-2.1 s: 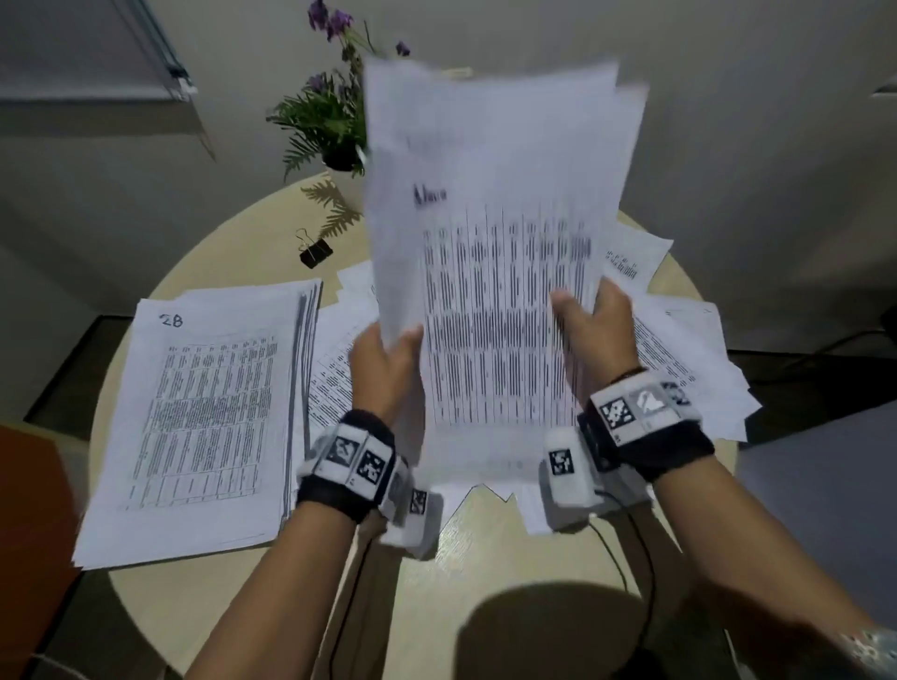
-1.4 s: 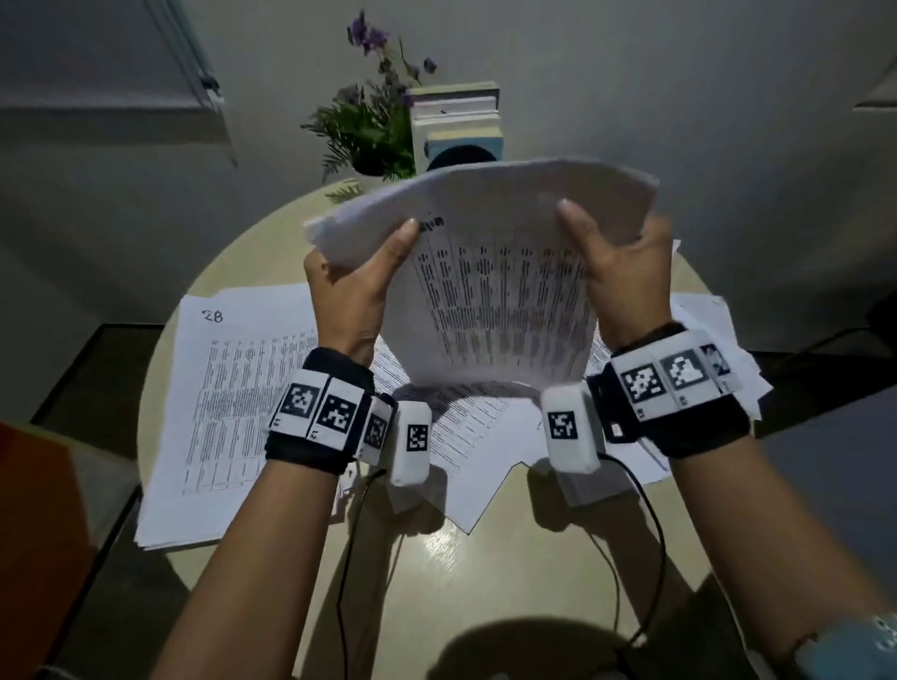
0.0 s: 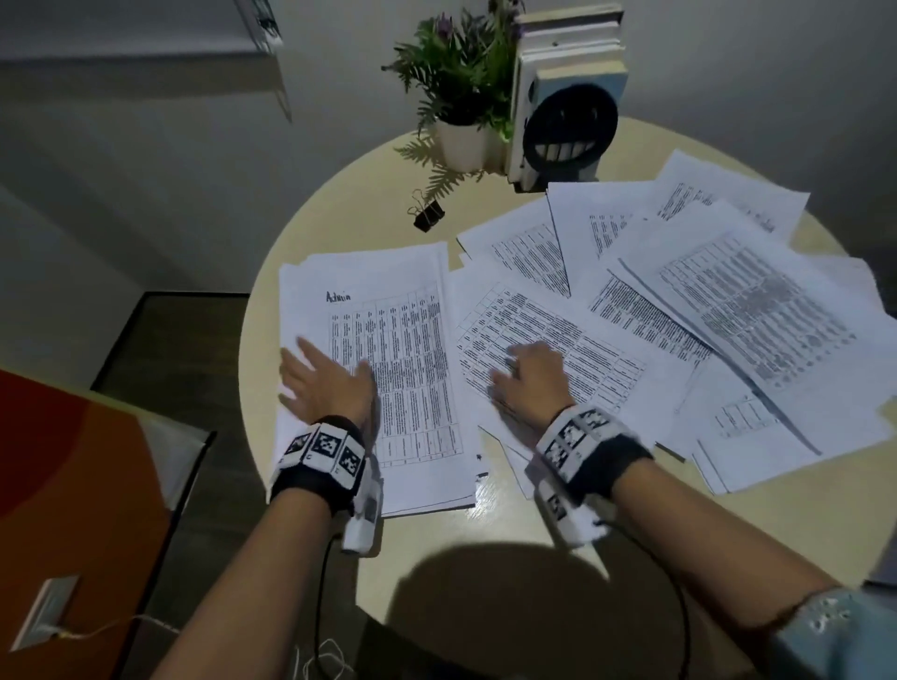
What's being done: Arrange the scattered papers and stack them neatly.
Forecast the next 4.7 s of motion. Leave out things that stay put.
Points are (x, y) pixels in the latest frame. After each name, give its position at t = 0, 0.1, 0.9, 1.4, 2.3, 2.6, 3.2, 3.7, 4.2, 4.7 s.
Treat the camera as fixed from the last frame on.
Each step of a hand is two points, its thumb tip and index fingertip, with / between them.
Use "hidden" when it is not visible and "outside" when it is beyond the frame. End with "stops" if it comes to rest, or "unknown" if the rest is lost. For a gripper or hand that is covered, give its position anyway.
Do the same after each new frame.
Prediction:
bunch of printed sheets: (750, 308) (750, 308) (750, 308) (718, 341) (690, 361) (628, 374) (671, 378) (634, 364) (709, 179) (666, 272)
left hand: (361, 359)/(291, 342) (424, 351)/(355, 321) (481, 389)/(452, 342) (605, 333)/(569, 320) (506, 236)/(487, 241) (596, 379)/(593, 386) (528, 312)/(559, 316) (574, 356)/(586, 369) (607, 267)/(623, 260) (640, 259)/(604, 231)
right hand: (485, 371)/(504, 354) (547, 338)/(561, 329) (663, 321)/(669, 325) (803, 318)/(846, 308) (751, 365)/(741, 358) (772, 323)/(735, 347) (753, 380)/(773, 386) (752, 335)/(743, 338) (817, 227)/(821, 200) (769, 256)/(794, 240)

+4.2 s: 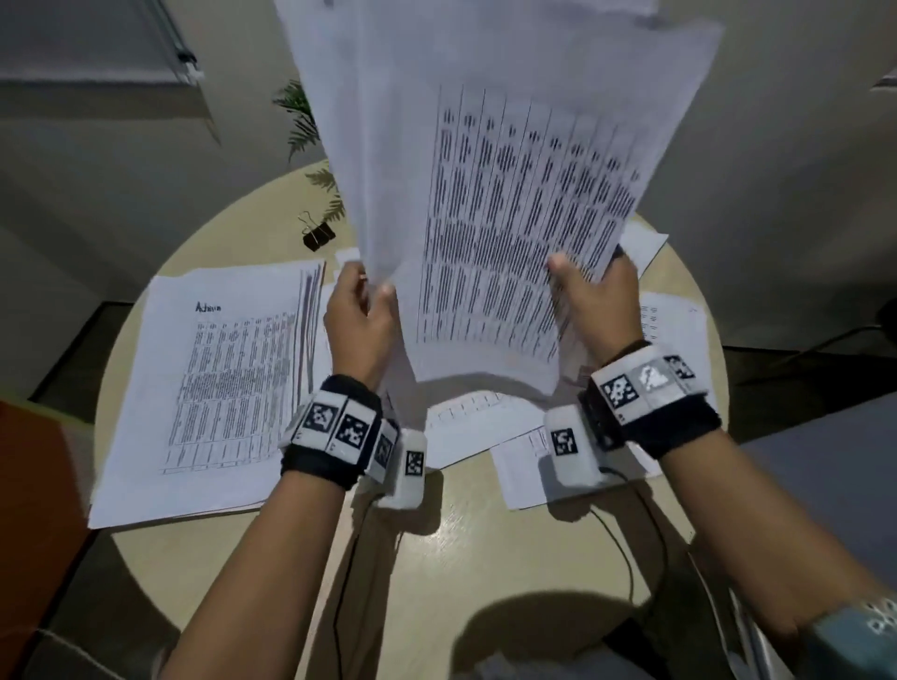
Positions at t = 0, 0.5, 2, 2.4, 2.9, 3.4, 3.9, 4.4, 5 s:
bunch of printed sheets: (505, 210) (440, 294) (220, 389) stops
bunch of printed sheets: (673, 336) (673, 336) (673, 336) (591, 345) (498, 363) (463, 421) (465, 431) (465, 359) (464, 133)
left hand: (387, 284)/(391, 277) (377, 275)/(351, 250) (209, 379)/(172, 361) (397, 372)/(393, 379) (382, 375)/(382, 392) (399, 381)/(387, 389) (401, 374)/(391, 389) (423, 363)/(411, 360) (364, 184)/(342, 172)
right hand: (555, 254)/(558, 230) (488, 277)/(500, 263) (355, 394)/(380, 361) (556, 409)/(563, 358) (557, 395)/(541, 415) (549, 334)/(590, 319) (622, 200)/(621, 200) (501, 390)/(519, 365) (530, 124)/(571, 129)

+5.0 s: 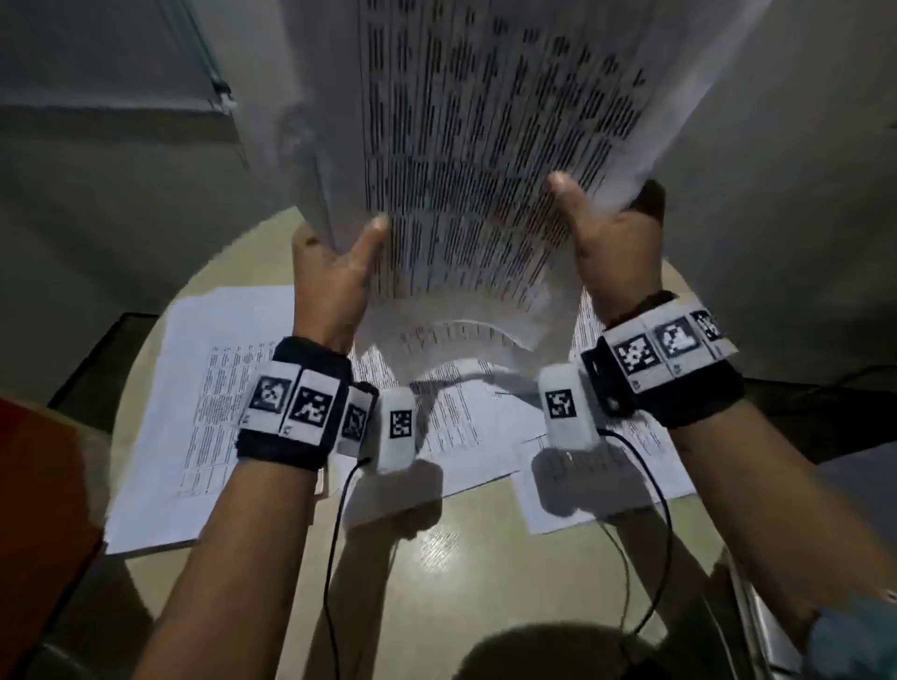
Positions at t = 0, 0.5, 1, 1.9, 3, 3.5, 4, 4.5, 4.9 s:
bunch of printed sheets: (484, 175) (432, 322) (263, 255) outside (234, 400) (226, 404) stops
bunch of printed sheets: (448, 428) (448, 428) (448, 428) (448, 428) (448, 428) (448, 428) (424, 389) (487, 369) (486, 379)
left hand: (387, 220)/(366, 210) (375, 284)/(356, 259) (212, 298)/(219, 298) outside (149, 422)/(135, 403) (246, 380)/(248, 366) (415, 420)/(343, 399) (428, 400)/(375, 393) (429, 376)/(386, 395)
right hand: (548, 170)/(588, 177) (500, 280)/(501, 282) (390, 304)/(382, 291) (364, 420)/(357, 423) (313, 416)/(324, 419) (417, 386)/(440, 377) (505, 382)/(527, 351) (503, 413)/(474, 386) (554, 363)/(577, 353)

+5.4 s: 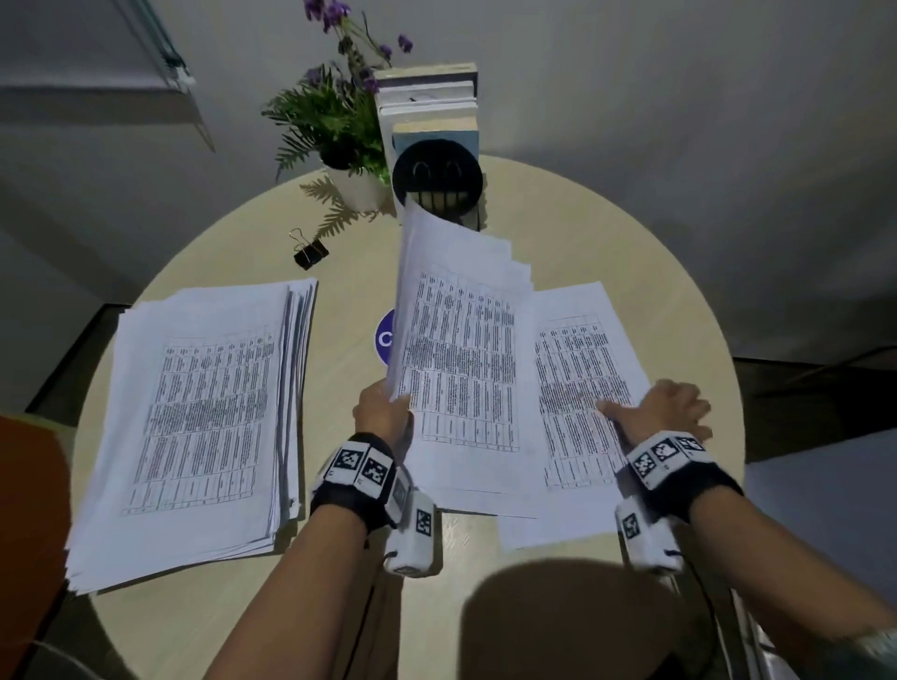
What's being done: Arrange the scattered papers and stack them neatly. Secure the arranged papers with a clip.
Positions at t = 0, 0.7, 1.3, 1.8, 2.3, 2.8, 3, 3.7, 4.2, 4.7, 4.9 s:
thick stack of printed papers: (199, 425) (199, 425) (199, 425) (199, 425) (199, 425) (220, 426) (262, 420) (339, 329) (354, 369) (360, 388) (356, 346)
bunch of printed sheets: (462, 365) (479, 442) (243, 301) outside (50, 446) hidden hidden hidden hidden hidden hidden
left hand: (404, 395)/(396, 390) (416, 433)/(418, 420) (265, 300)/(237, 276) (181, 344)/(189, 350) (96, 408)/(105, 400) (174, 434)/(152, 453) (208, 435)/(204, 432) (215, 328)/(191, 284) (164, 309)/(192, 250) (182, 315)/(205, 248) (222, 312)/(226, 248)
right hand: (599, 403)/(659, 392) (539, 456)/(546, 448) (466, 278)/(490, 288) (312, 143)/(310, 151) (250, 440)/(272, 425) (267, 445)/(296, 436) (308, 450)/(323, 438) (411, 338)/(485, 264) (459, 315)/(498, 262) (446, 304)/(493, 247) (437, 304)/(451, 281)

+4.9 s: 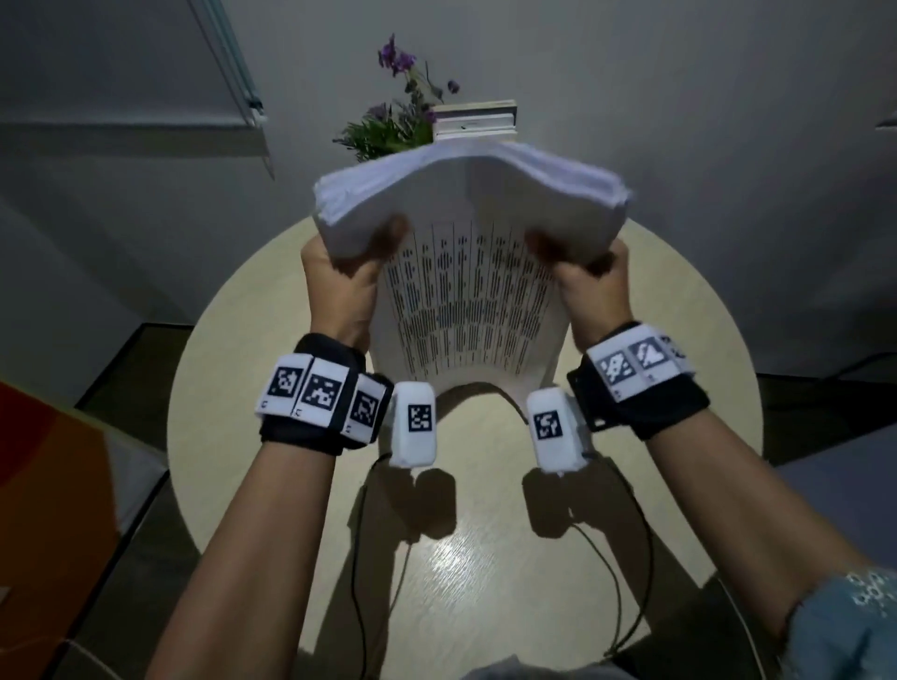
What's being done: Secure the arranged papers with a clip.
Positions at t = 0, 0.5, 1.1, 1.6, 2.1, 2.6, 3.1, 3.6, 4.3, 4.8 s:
thick stack of printed papers: (469, 273) (467, 292) (461, 285) (484, 377) (475, 371) (524, 244) (494, 259) (479, 265) (451, 296) (482, 309)
left hand: (410, 223)/(392, 195) (413, 278)/(397, 246) (372, 343)/(372, 339) (377, 411)/(384, 434) (415, 368)/(405, 359) (425, 244)/(427, 234) (401, 195)/(386, 178) (374, 177)/(344, 163) (409, 253)/(395, 243) (359, 292)/(367, 274)
right hand: (525, 247)/(537, 229) (531, 198)/(595, 133) (509, 163)/(523, 158) (590, 369)/(588, 380) (585, 376)/(623, 363) (576, 246)/(589, 234) (567, 228)/(585, 201) (555, 222)/(581, 188) (465, 252)/(513, 240) (575, 362)/(571, 337)

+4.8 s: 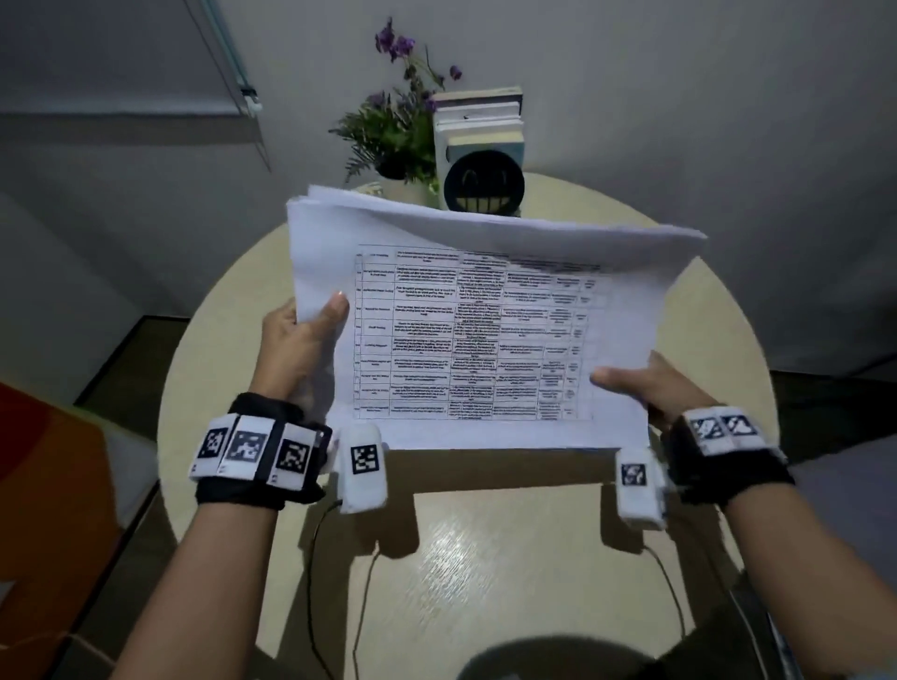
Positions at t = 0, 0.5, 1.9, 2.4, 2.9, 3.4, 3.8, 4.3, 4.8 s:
thick stack of printed papers: (479, 329) (504, 283) (500, 339) (478, 420) (486, 452) (491, 452) (502, 450) stops
left hand: (349, 301)/(358, 281) (410, 316)/(410, 315) (391, 291)/(375, 283) (404, 373)/(398, 368) (420, 412)/(397, 406) (488, 387)/(457, 368) (498, 370)/(478, 372) (532, 334)/(505, 356) (479, 383)/(482, 391)
right hand: (581, 374)/(576, 346) (596, 318)/(594, 320) (506, 289)/(503, 287) (547, 365)/(553, 365) (569, 391)/(566, 387) (538, 367)/(538, 376) (534, 369)/(538, 378) (530, 387)/(533, 379) (546, 406)/(543, 421)

